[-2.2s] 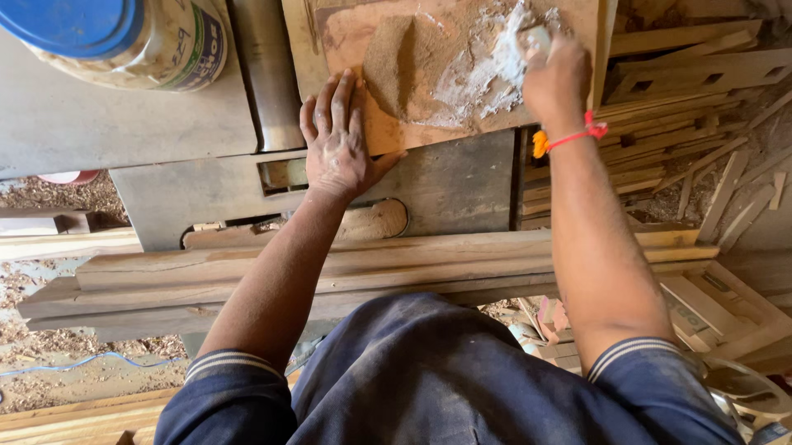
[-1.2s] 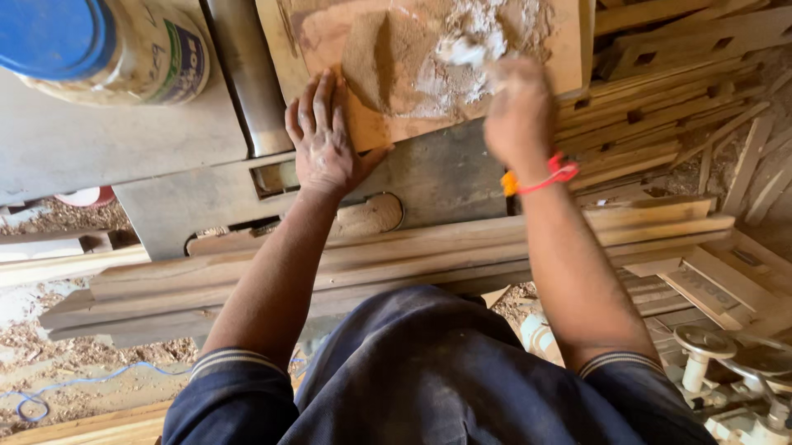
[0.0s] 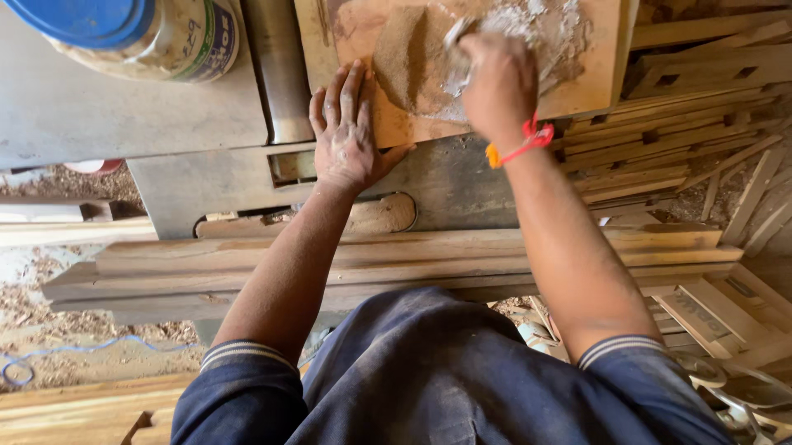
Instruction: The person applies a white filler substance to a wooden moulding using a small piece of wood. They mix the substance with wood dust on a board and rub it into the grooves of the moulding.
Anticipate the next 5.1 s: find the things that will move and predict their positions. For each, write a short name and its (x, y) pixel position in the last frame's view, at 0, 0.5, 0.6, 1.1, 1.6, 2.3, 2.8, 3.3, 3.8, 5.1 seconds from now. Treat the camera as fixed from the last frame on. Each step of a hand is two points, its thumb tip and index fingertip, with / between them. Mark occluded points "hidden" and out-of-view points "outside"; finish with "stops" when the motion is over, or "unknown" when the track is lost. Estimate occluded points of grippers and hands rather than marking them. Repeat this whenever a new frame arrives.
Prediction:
small flat putty scraper: (459, 40) (547, 2) (544, 7) (499, 60) (467, 96) (437, 89) (454, 109) (523, 64) (455, 93) (457, 61)
right hand: (479, 58)/(467, 56) (550, 16)/outside (548, 21)/(541, 4) (495, 80)/(485, 73) (479, 115)/(474, 81) (448, 74)/(441, 93) (478, 123)/(456, 103) (516, 83)/(515, 80) (490, 91)/(467, 89) (492, 54)/(470, 61)

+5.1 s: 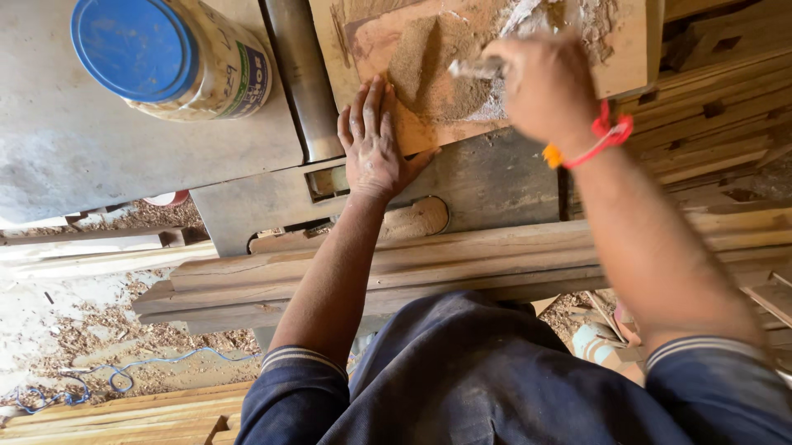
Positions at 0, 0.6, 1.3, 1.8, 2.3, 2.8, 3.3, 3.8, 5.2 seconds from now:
small flat putty scraper: (476, 68) (503, 37) (459, 47) outside (513, 52) (507, 57) outside (500, 80) (485, 75)
right hand: (510, 57)/(490, 67) (529, 56)/(513, 42) (479, 83)/(464, 61) (555, 16)/(543, 3) (543, 67)/(529, 51) (516, 87)/(513, 91) (551, 21)/outside (517, 96)/(515, 101) (491, 51)/(480, 82)

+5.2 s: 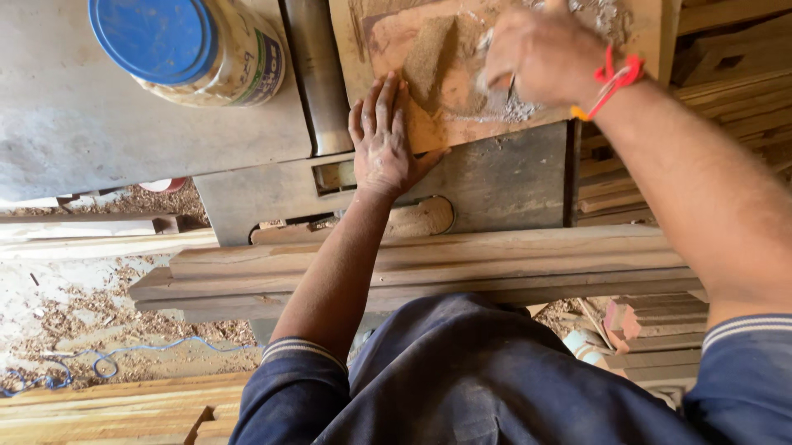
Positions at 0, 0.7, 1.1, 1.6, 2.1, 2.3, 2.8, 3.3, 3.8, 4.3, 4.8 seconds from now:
small flat putty scraper: (497, 84) (474, 116) (500, 8) (472, 108) (586, 11) (537, 39) (580, 24) (529, 85) (558, 32) (565, 70) (480, 111)
right hand: (505, 61)/(492, 91) (497, 114)/(472, 111) (530, 11)/(512, 3) (493, 103)/(472, 114) (596, 6)/(600, 3) (550, 43)/(544, 32) (584, 45)/(580, 35) (531, 102)/(535, 101) (563, 43)/(569, 25) (579, 95)/(573, 71) (489, 127)/(482, 115)

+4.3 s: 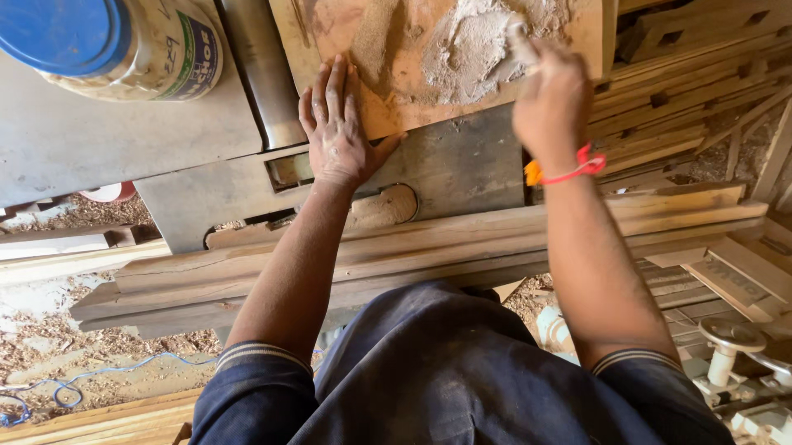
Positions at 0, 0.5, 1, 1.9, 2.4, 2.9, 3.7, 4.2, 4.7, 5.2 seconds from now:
small flat putty scraper: (523, 47) (442, 92) (504, 45) (440, 62) (547, 9) (514, 9) (501, 50) (470, 26) (530, 1) (454, 32)
right hand: (539, 71)/(531, 47) (453, 108)/(445, 97) (514, 61)/(514, 55) (461, 65)/(447, 52) (541, 21)/(547, 19) (521, 30)/outside (512, 76)/(504, 53) (490, 38)/(480, 17) (541, 19)/outside (471, 33)/(464, 19)

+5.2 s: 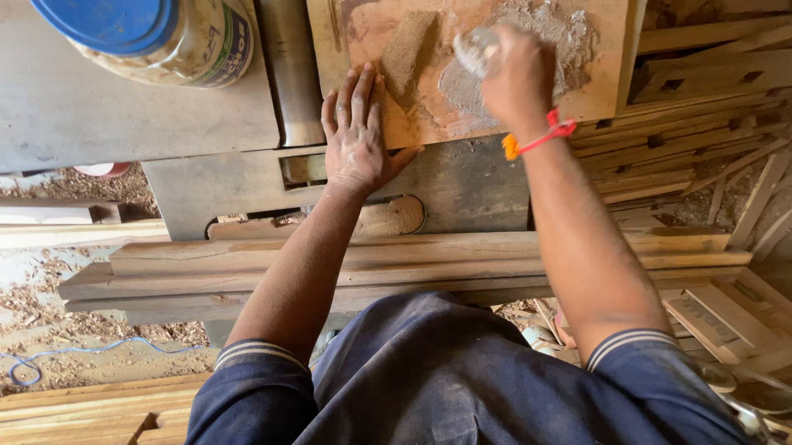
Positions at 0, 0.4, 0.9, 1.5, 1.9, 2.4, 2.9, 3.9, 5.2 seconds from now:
small flat putty scraper: (480, 49) (512, 73) (509, 69) (574, 45) (532, 92) (535, 29) (482, 113) (508, 80) (558, 142)
left hand: (418, 150)/(373, 75) (417, 148)/(370, 72) (419, 147)/(370, 73) (419, 147)/(374, 71) (419, 147)/(375, 68) (420, 150)/(374, 73) (420, 148)/(374, 71) (418, 144)/(371, 66) (417, 130)/(369, 48)
right hand: (497, 53)/(492, 38) (527, 80)/(532, 65) (521, 85)/(517, 67) (570, 58)/(577, 55) (539, 106)/(541, 107) (545, 55)/(542, 22) (493, 136)/(488, 112) (525, 106)/(515, 75) (558, 159)/(552, 124)

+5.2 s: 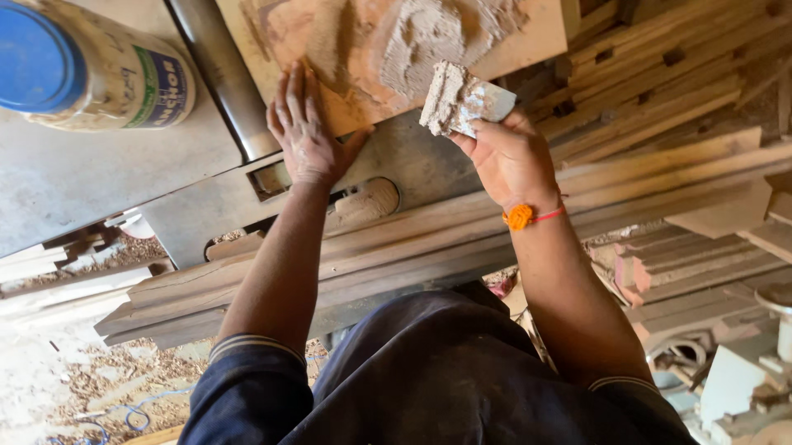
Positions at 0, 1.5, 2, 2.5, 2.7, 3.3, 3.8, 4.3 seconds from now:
small flat putty scraper: (475, 106) (522, 295) (515, 302) (325, 340) (258, 357) (193, 358) (179, 362) (173, 329)
long wooden moulding: (433, 240) (433, 240) (433, 240) (433, 255) (410, 248) (373, 240) (390, 233) (365, 219)
left hand: (370, 131)/(303, 68) (239, 297)/(184, 280) (265, 309)/(242, 303) (117, 284)/(126, 273) (141, 281)/(170, 271) (143, 278)/(168, 269) (159, 266)/(175, 258) (167, 262)/(179, 255)
right hand: (480, 122)/(464, 90) (544, 311)/(539, 289) (533, 317)/(530, 293) (332, 344)/(315, 336) (274, 358)/(244, 354) (211, 355)/(179, 357) (193, 360)/(166, 363) (186, 334)/(166, 328)

